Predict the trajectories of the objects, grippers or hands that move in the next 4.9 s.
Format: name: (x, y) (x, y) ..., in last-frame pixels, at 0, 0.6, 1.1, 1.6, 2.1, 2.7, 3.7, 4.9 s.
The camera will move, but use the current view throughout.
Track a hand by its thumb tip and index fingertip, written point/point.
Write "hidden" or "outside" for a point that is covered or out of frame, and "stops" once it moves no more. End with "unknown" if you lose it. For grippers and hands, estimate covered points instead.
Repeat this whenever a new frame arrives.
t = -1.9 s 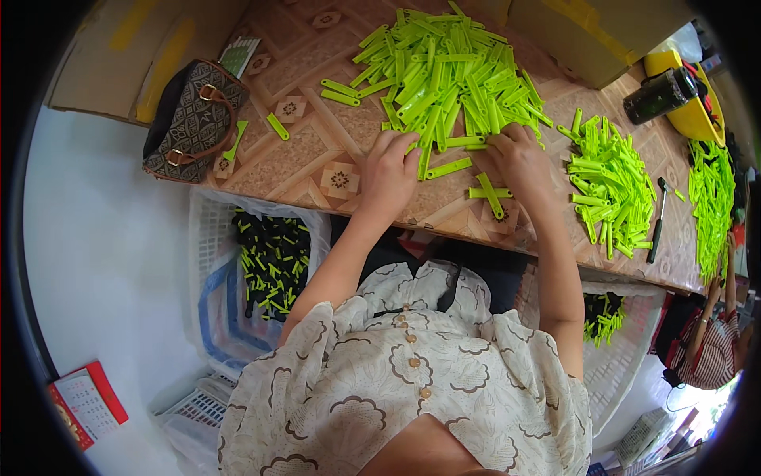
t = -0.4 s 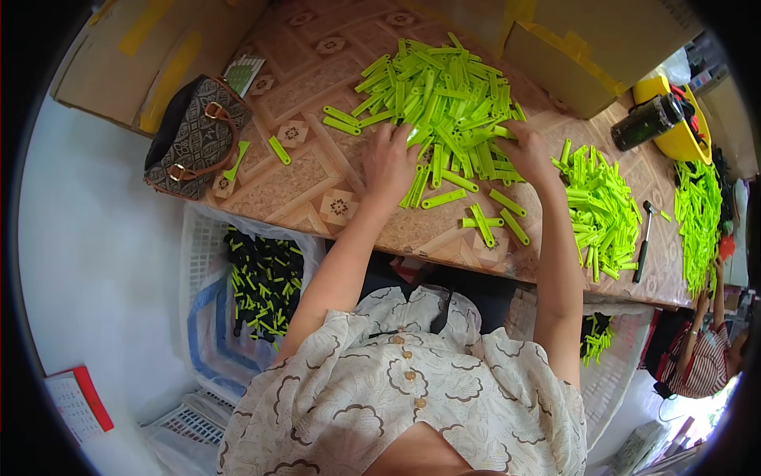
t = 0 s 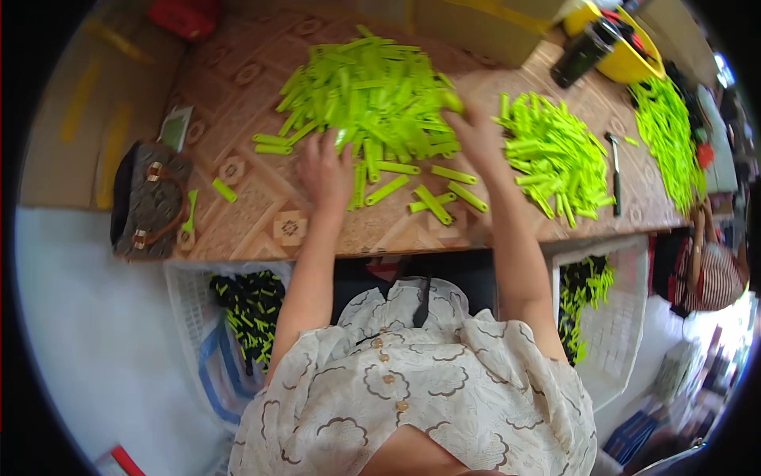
black slotted spatula: hidden hidden (507, 158) (507, 158) (507, 158) (484, 150) (486, 131) (503, 135)
green spatula handle front half: hidden hidden (537, 200) (537, 200) (537, 200) (512, 184) (489, 192) (509, 190)
green plastic handle piece: (452, 102) (463, 146) (400, 143) (407, 148) (446, 119) hidden hidden hidden
left hand: (348, 148)/(334, 130) (351, 136)/(351, 122) (367, 150)/(368, 136) (356, 151)/(351, 135) (414, 169)/(426, 151) (394, 140)/(396, 116) (464, 211)/(471, 184) (425, 125)/(433, 106)
right hand: (442, 114)/(446, 97) (469, 158)/(464, 144) (412, 154)/(412, 137) (411, 159)/(411, 145) (443, 121)/(446, 99) (510, 196)/(515, 182) (496, 189)/(485, 177) (513, 188)/(503, 177)

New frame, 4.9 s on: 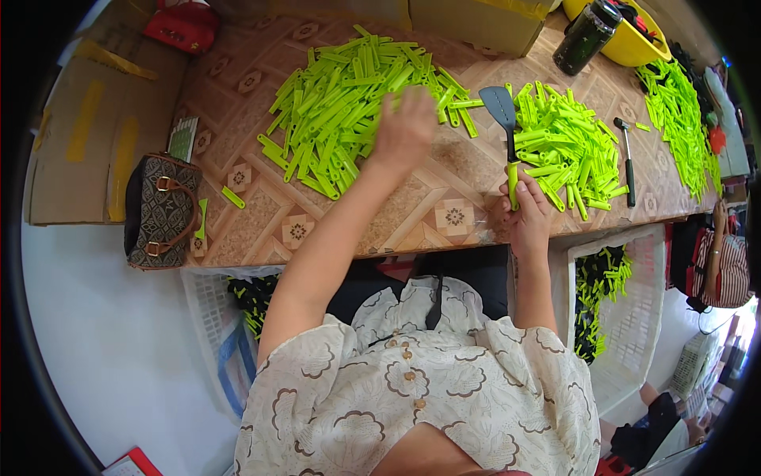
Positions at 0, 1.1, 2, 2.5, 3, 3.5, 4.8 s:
black slotted spatula: (508, 127) (428, 108) (393, 156) (377, 158) (385, 168) (413, 124) (408, 104)
green spatula handle front half: (512, 186) (452, 162) (435, 181) (431, 173) (445, 158) (436, 144) (485, 149)
green spatula handle back half: hidden hidden hidden hidden (449, 159) hidden (415, 159)
large pile of green handle pieces: (354, 101) (316, 92) (317, 98) stops
left hand: (427, 121)/(434, 102) (369, 145)/(367, 118) (416, 145)/(433, 166) (395, 144)/(407, 158) (401, 150)/(413, 156) (414, 137)/(443, 148) (418, 179)/(426, 160)
right hand: (520, 183)/(510, 171) (462, 157)/(450, 148) (442, 184)/(433, 177) (452, 182)/(445, 169) (466, 161)/(458, 137) (458, 150)/(447, 126) (496, 129)/(488, 113)

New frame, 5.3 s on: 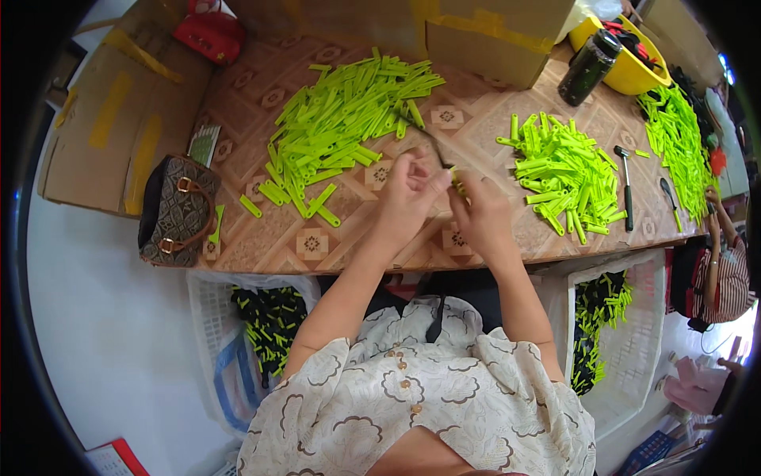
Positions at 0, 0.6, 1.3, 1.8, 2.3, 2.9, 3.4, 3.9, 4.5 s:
black slotted spatula: (430, 138) (420, 181) (396, 171) (405, 170) (424, 167) (416, 178) (424, 181) (416, 190) (427, 188)
green spatula handle front half: (497, 166) (498, 156) (466, 191) (454, 184) hidden hidden (485, 195) stops
green spatula handle back half: (458, 183) (498, 158) (466, 195) (454, 187) (465, 192) (468, 185) (466, 199) (455, 211) (464, 209)
left hand: (438, 172)/(430, 163) (432, 186)/(430, 191) (409, 175)/(407, 183) (421, 176)/(415, 179) (434, 174)/(433, 171) (430, 182)/(438, 176) (439, 189)/(447, 181) (439, 200)/(439, 193) (455, 208)/(454, 195)
right hand: (456, 190)/(464, 179) (501, 169)/(498, 164) (490, 190)/(490, 170) (463, 194)/(463, 178) (471, 198)/(467, 188) (466, 200)/(466, 193) (469, 212)/(470, 193) (457, 222)/(459, 205) (469, 218)/(469, 201)

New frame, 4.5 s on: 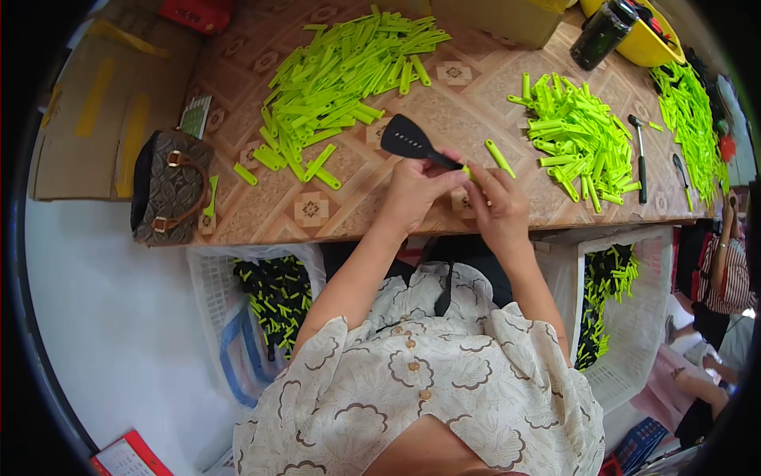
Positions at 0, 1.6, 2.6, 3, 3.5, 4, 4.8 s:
black slotted spatula: (427, 151) (413, 127) (404, 126) (397, 132) (390, 129) (393, 126) (405, 129)
green spatula handle front half: (499, 158) (510, 148) (449, 129) (448, 131) (447, 141) (447, 139) (444, 149)
green spatula handle back half: (467, 174) (462, 159) (457, 140) (456, 141) (452, 152) (453, 150) (451, 160)
left hand: (458, 172)/(456, 158) (429, 137)/(443, 135) (427, 132)/(441, 120) (435, 139)/(436, 124) (429, 143)/(429, 130) (430, 142)/(430, 129) (440, 156)/(443, 139)
right hand: (473, 183)/(472, 164) (508, 150)/(517, 137) (470, 142)/(473, 134) (463, 139)/(471, 130) (456, 155)/(455, 151) (461, 153)/(456, 152) (449, 165)/(452, 155)

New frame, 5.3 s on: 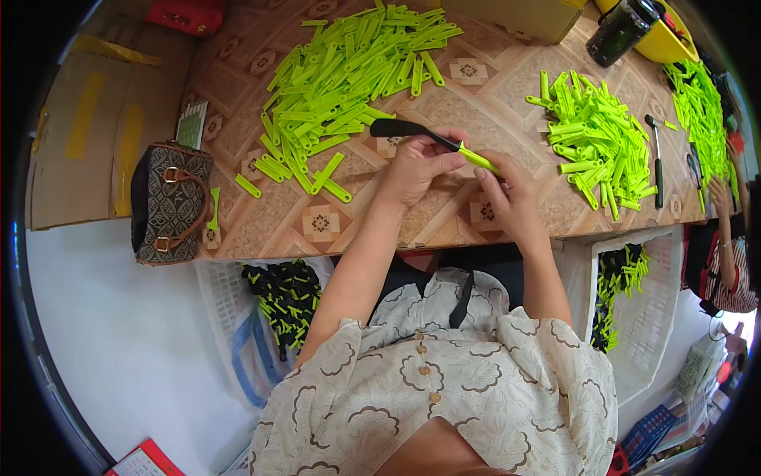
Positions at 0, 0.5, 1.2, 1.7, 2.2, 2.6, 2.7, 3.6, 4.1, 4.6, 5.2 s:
black slotted spatula: (422, 131) (428, 140) (419, 132) (414, 121) (436, 133) (448, 122) (448, 122) (439, 135) (410, 110) (434, 105) (444, 136)
green spatula handle front half: (479, 161) (481, 169) (483, 166) (466, 164) (476, 169) (479, 187) (479, 186) (474, 159) (465, 153) (470, 156) (498, 169)
green spatula handle back half: (478, 163) (480, 171) (482, 169) (465, 166) (475, 172) (478, 188) (477, 187) (469, 166) (464, 155) (468, 157) (497, 171)
left hand: (461, 160)/(463, 136) (464, 172)/(469, 151) (455, 164)/(459, 140) (457, 158)/(460, 147) (472, 171)/(475, 161) (461, 161)/(470, 133) (460, 159)/(469, 132) (465, 164)/(467, 150) (431, 134)/(431, 116) (445, 139)/(453, 117) (436, 140)/(441, 112)
right hand: (479, 173)/(481, 156) (474, 178)/(476, 159) (520, 167)/(490, 192) (478, 184)/(477, 187) (475, 183)/(480, 180) (492, 180)/(473, 194) (489, 182)/(469, 196) (473, 167)/(476, 160) (493, 159)/(465, 161) (480, 171)/(463, 170) (503, 185)/(500, 165)

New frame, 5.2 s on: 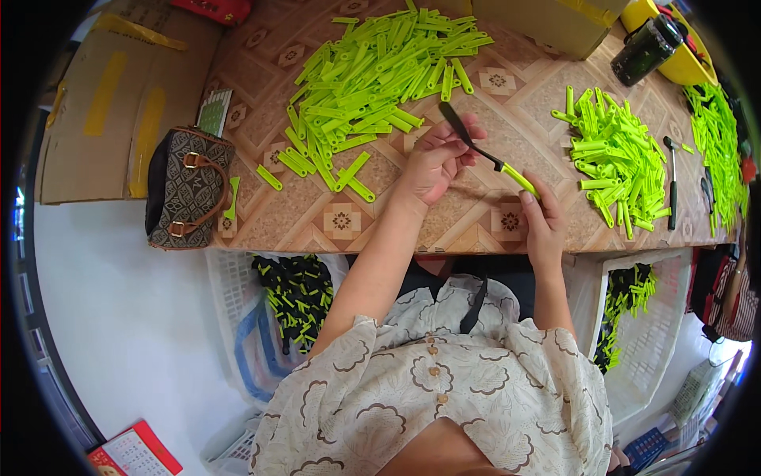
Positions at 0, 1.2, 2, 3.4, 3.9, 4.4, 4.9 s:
left hand: (463, 147)/(469, 119) (482, 131)/(491, 120) (468, 136)/(478, 122) (420, 114)/(415, 100) (396, 107)/(386, 88) (418, 112)/(413, 102) (395, 101)/(399, 88)
right hand: (524, 196)/(523, 176) (670, 240)/(667, 239) (599, 125)/(595, 108) (432, 43)/(428, 45) (464, 57)/(465, 49) (445, 57)/(441, 45) (497, 97)/(487, 87)

